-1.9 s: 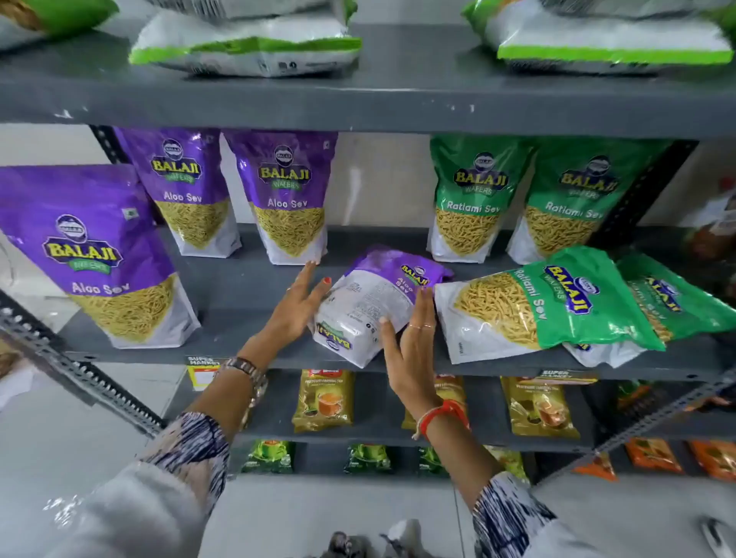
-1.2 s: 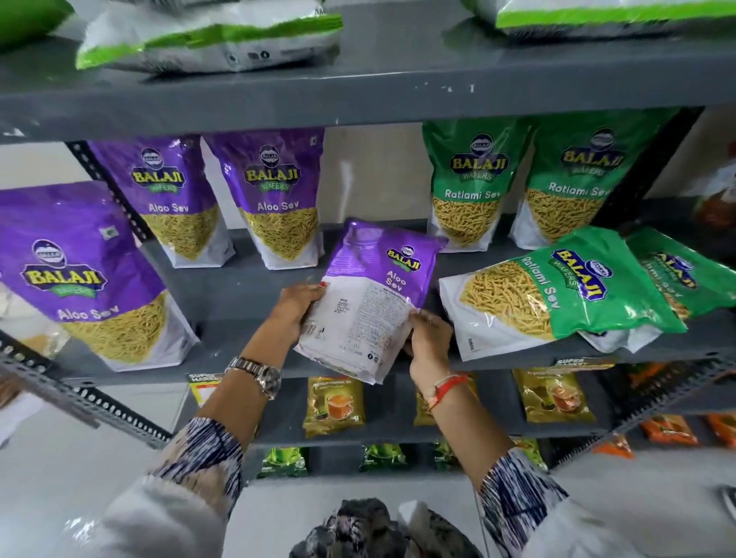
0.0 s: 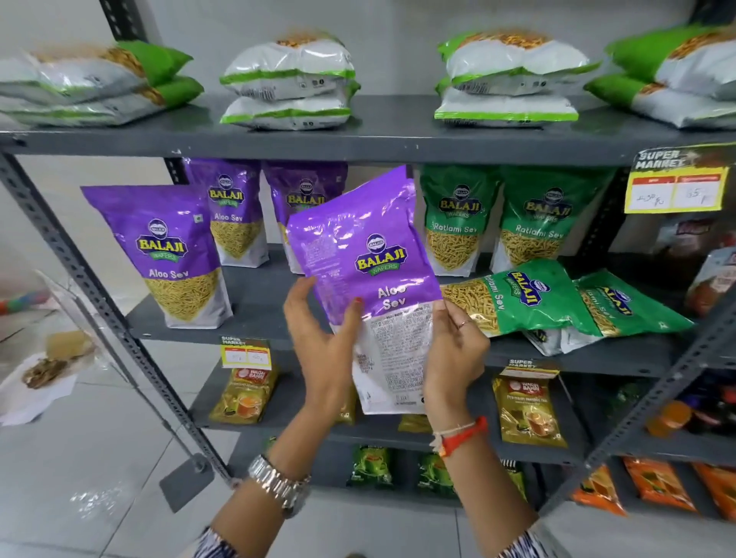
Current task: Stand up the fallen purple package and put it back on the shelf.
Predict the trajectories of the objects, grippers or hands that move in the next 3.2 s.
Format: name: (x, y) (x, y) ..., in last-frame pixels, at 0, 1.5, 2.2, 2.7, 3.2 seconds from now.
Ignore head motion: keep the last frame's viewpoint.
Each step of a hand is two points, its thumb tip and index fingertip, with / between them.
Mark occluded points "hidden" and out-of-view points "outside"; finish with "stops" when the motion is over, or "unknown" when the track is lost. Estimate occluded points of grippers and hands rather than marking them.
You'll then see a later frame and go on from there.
purple Balaji Aloo Sev package: (374, 290) (385, 281) (321, 273) (286, 264) (276, 260)
left hand: (360, 299)/(324, 278) (363, 296)/(358, 289) (315, 323)/(312, 303) (269, 283)/(257, 267) (277, 294)/(252, 278)
right hand: (440, 304)/(439, 294) (413, 302)/(400, 304) (338, 297)/(343, 296) (291, 280)/(298, 271) (283, 274)/(294, 269)

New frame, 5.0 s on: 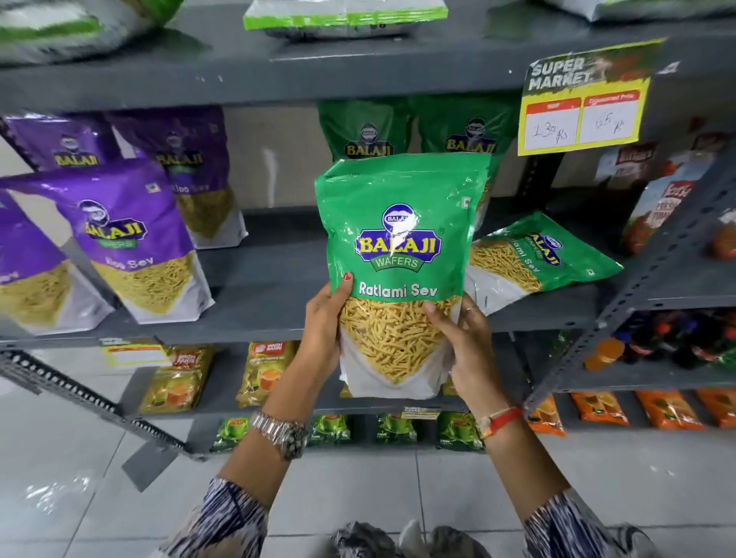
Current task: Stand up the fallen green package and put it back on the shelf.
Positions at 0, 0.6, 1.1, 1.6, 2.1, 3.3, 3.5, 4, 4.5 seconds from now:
green Balaji Ratlami Sev package: (398, 274) (384, 265) (377, 231) (370, 221) stops
green Balaji Ratlami Sev package: (527, 262) (527, 262) (527, 262) (527, 262) (521, 265) (497, 303) (498, 306) (535, 232) (514, 222)
left hand: (354, 282)/(365, 280) (330, 275)/(345, 268) (344, 243)/(350, 237) (338, 223)/(327, 219) (503, 230)/(487, 232) (457, 366)/(454, 336) (448, 364)/(452, 338) (501, 279)/(496, 258) (492, 275)/(479, 248)
right hand: (422, 309)/(429, 286) (410, 310)/(423, 280) (397, 258)/(411, 234) (397, 247)/(417, 222) (514, 275)/(535, 294) (553, 345)/(545, 342) (548, 350)/(540, 344) (573, 252)/(569, 249) (531, 257)/(530, 241)

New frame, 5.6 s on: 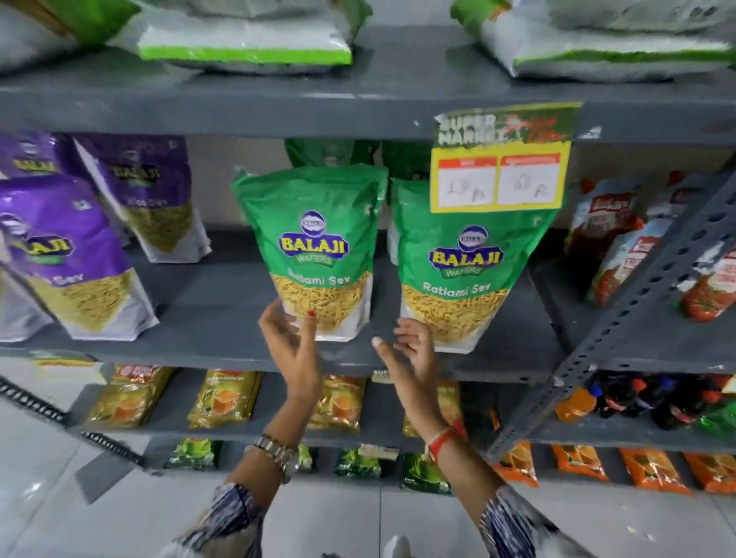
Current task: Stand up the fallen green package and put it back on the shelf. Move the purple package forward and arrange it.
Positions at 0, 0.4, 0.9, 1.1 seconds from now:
left hand: (311, 313)/(289, 298) (295, 270)/(287, 258) (298, 276)/(295, 260) (299, 275)/(294, 262)
right hand: (376, 340)/(397, 322) (321, 286)/(353, 268) (333, 296)/(354, 276) (330, 293)/(353, 275)

